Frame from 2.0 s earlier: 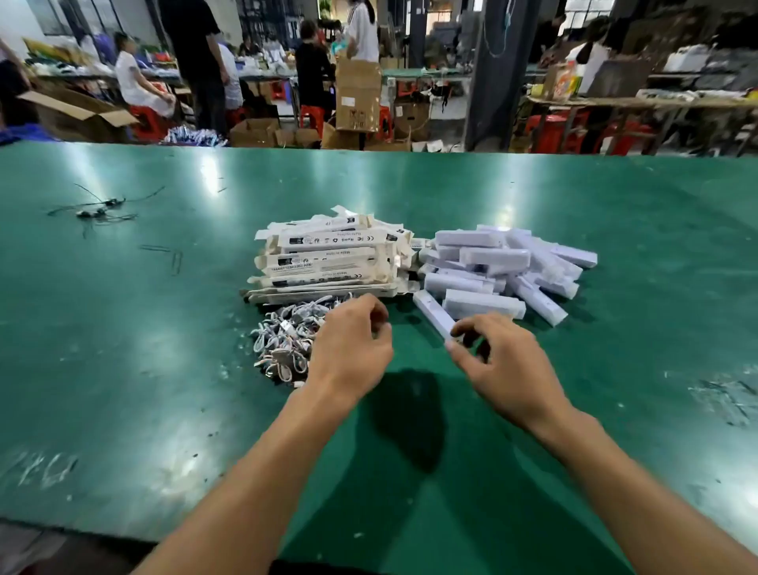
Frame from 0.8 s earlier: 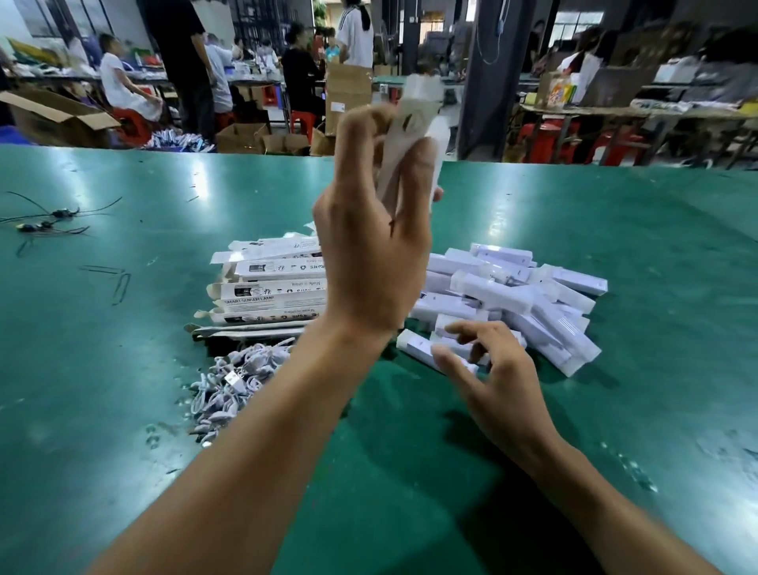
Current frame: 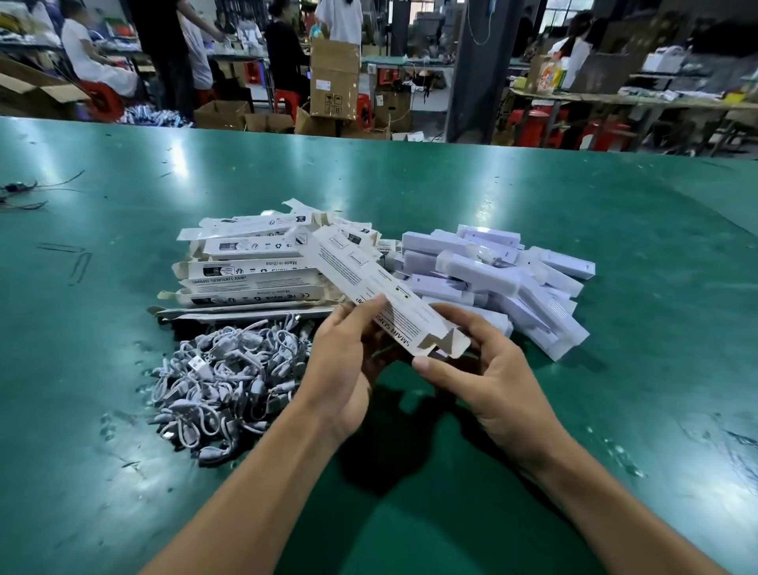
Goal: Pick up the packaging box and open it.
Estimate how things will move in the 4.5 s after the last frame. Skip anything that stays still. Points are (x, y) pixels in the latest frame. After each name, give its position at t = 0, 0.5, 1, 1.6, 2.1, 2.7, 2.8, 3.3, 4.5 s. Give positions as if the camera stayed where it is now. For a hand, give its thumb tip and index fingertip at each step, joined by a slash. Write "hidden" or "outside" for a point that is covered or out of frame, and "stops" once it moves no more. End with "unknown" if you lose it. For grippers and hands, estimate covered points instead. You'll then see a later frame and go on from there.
white printed packaging box: (379, 290) (383, 287) (413, 294) (414, 303) (416, 294) (413, 298) (417, 297) (427, 298) (413, 286)
left hand: (387, 300)/(395, 297) (404, 296)/(395, 297) (442, 328)/(424, 279) (425, 322)/(424, 283) (440, 331)/(424, 278) (430, 331)/(428, 289) (432, 336)/(429, 293) (452, 339)/(443, 299) (442, 349)/(436, 300)
right hand: (418, 363)/(428, 308) (403, 370)/(406, 345) (429, 345)/(439, 367) (449, 335)/(431, 335) (450, 338)/(448, 319) (434, 356)/(437, 335) (432, 353)/(437, 338) (450, 336)/(460, 323) (444, 336)/(436, 322)

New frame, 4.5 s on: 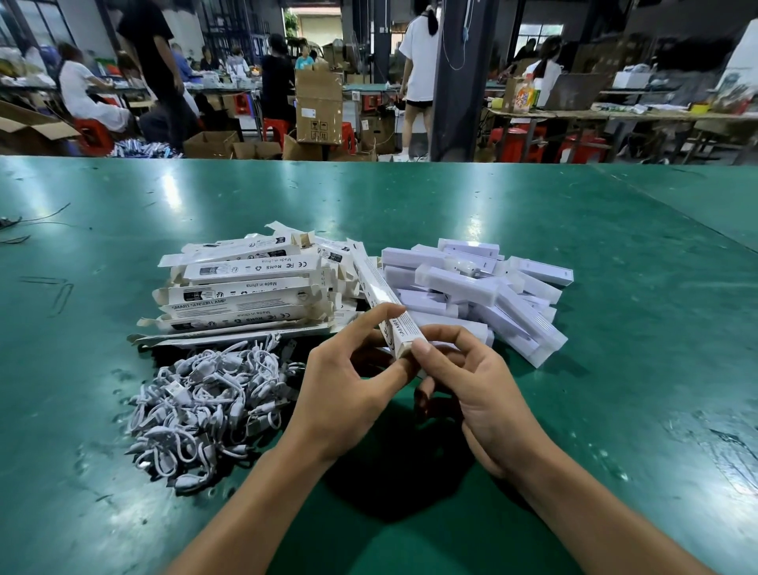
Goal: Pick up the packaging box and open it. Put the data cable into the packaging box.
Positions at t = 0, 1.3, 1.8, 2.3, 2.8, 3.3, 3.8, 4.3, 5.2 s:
white printed packaging box: (385, 299) (343, 333) (404, 360) (393, 359) (393, 356) (383, 373) stops
lavender LED lamp stick: hidden (401, 355) (456, 317) (480, 304) (483, 306) (484, 308) (485, 313) (485, 318) (475, 336)
left hand: (417, 359)/(409, 311) (365, 302)/(358, 303) (439, 372)/(411, 316) (427, 366)/(401, 326) (423, 367)/(403, 312) (413, 376)/(438, 328) (413, 377)/(433, 322) (415, 374)/(435, 320) (417, 382)/(429, 317)
right hand: (415, 345)/(411, 333) (393, 388)/(406, 358) (479, 308)/(486, 291) (526, 286)/(512, 284) (524, 284)/(509, 293) (525, 282)/(514, 297) (527, 284)/(542, 320) (522, 290)/(542, 325) (503, 298)/(527, 329)

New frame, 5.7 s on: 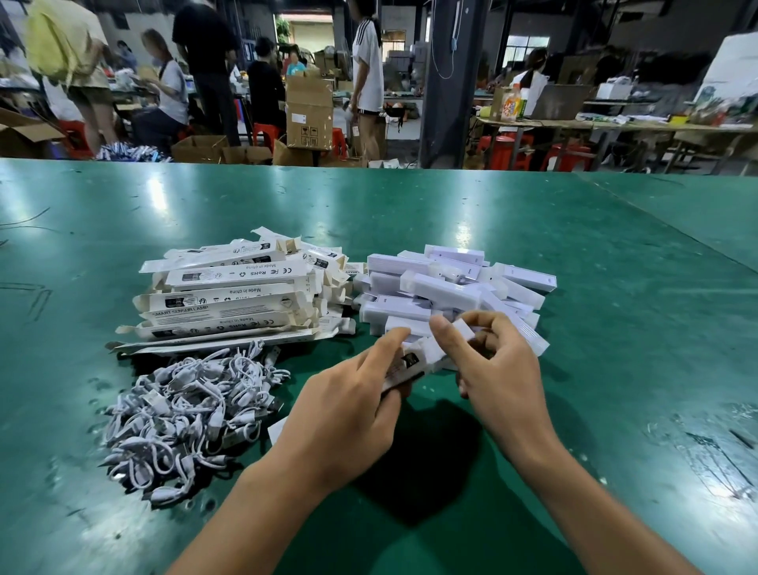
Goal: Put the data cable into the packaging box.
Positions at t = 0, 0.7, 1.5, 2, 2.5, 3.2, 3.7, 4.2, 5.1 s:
white printed packaging box: (367, 384) (369, 322) hidden hidden (319, 319) (350, 341) (357, 370) (362, 348) (373, 364)
coiled white data cable: hidden hidden hidden hidden hidden (393, 334) (400, 357) (397, 352) (438, 315)
left hand: (400, 387)/(411, 321) (372, 318)/(350, 281) unknown
right hand: (438, 316)/(454, 330) (444, 313)/(428, 301) unknown

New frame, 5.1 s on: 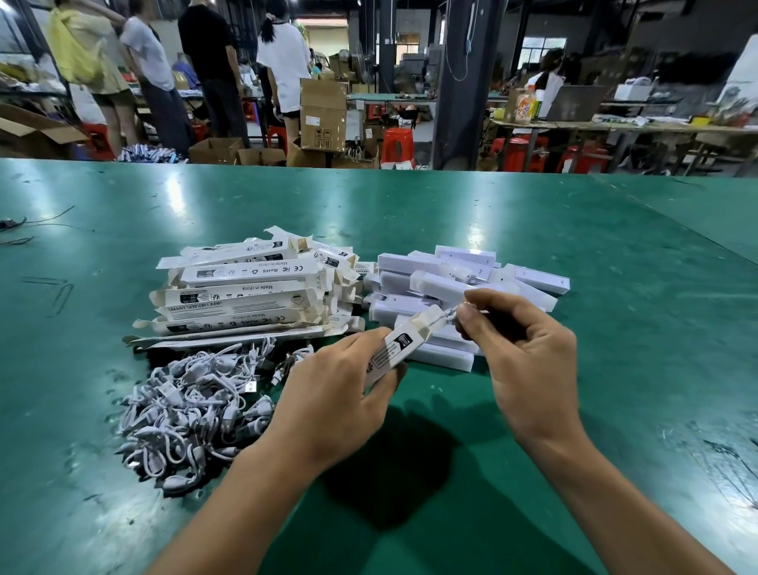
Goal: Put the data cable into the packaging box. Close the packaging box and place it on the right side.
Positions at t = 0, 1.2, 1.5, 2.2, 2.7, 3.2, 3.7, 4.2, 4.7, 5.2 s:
white printed packaging box: (381, 362) (387, 374) (390, 375) (387, 370) (387, 359) (385, 356) (384, 354) (383, 359) (390, 369) (391, 369)
coiled white data cable: (448, 314) (438, 335) (461, 321) (433, 334) hidden hidden hidden hidden hidden hidden
left hand: (404, 363)/(397, 330) (415, 379)/(410, 341) (413, 381)/(410, 341) (406, 378)/(405, 338) (389, 372)/(390, 327) (410, 365)/(406, 302) (397, 369)/(412, 306) (406, 370)/(410, 308) (403, 377)/(413, 320) (395, 382)/(410, 318)
right hand: (459, 310)/(464, 298) (442, 322)/(446, 326) (472, 304)/(474, 310) (440, 324)/(442, 324) (421, 337)/(423, 305) (414, 346)/(438, 299) (406, 342)/(434, 289) (423, 332)/(416, 321) (429, 340)/(416, 332) (415, 347)/(413, 327)

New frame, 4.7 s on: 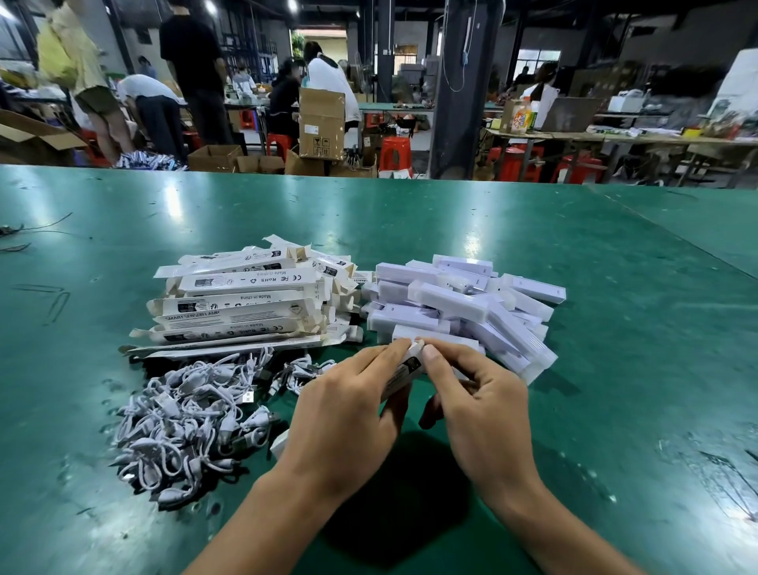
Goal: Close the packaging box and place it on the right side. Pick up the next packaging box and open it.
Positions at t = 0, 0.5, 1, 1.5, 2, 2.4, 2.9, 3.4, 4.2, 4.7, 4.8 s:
white printed packaging box: (388, 379) (389, 380) (417, 389) (415, 412) (419, 409) (449, 411) (625, 449) stops
white printed packaging box: (227, 346) (227, 346) (227, 346) (227, 346) (227, 346) (227, 346) (227, 346) (227, 346) (227, 348) (330, 220) (329, 232)
left hand: (401, 388)/(412, 331) (393, 393)/(409, 329) (421, 402)/(412, 389) (378, 397)/(393, 383) (374, 378)/(388, 368) (379, 366)/(384, 348) (372, 377)/(386, 355) (397, 391)/(403, 383) (326, 356)/(331, 361) (327, 312)/(348, 330) (333, 306)/(351, 309)
right hand: (428, 351)/(415, 343) (414, 358)/(412, 338) (441, 360)/(438, 336) (397, 424)/(388, 370) (406, 419)/(403, 381) (422, 398)/(416, 366) (402, 419)/(390, 384) (491, 392)/(495, 389) (325, 338)/(322, 327) (373, 275)/(374, 280) (386, 301)/(389, 306)

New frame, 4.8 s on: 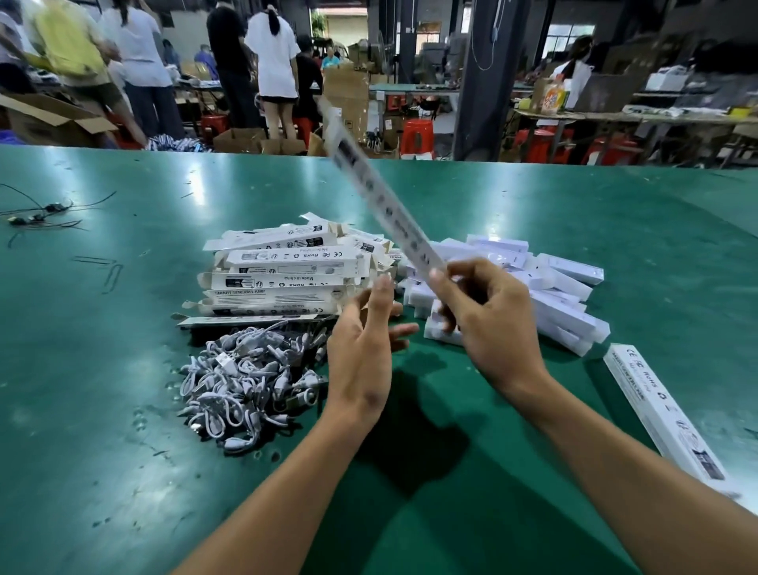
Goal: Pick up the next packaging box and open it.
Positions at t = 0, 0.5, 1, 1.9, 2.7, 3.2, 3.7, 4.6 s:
white printed packaging box: (385, 202) (395, 291) (425, 308) (445, 313) (437, 299) (438, 291) stops
left hand: (385, 275)/(396, 281) (427, 311)/(427, 320) (426, 297)/(420, 301) (446, 315)/(447, 290) (445, 336)/(438, 292) (445, 329)/(440, 293) (452, 336)/(452, 294) (450, 347)/(455, 304)
right hand: (434, 272)/(437, 277) (426, 352)/(452, 367) (449, 355)/(438, 319) (463, 337)/(454, 314) (469, 340)/(468, 322) (451, 339)/(461, 334) (465, 325)/(459, 313) (461, 327)/(458, 312)

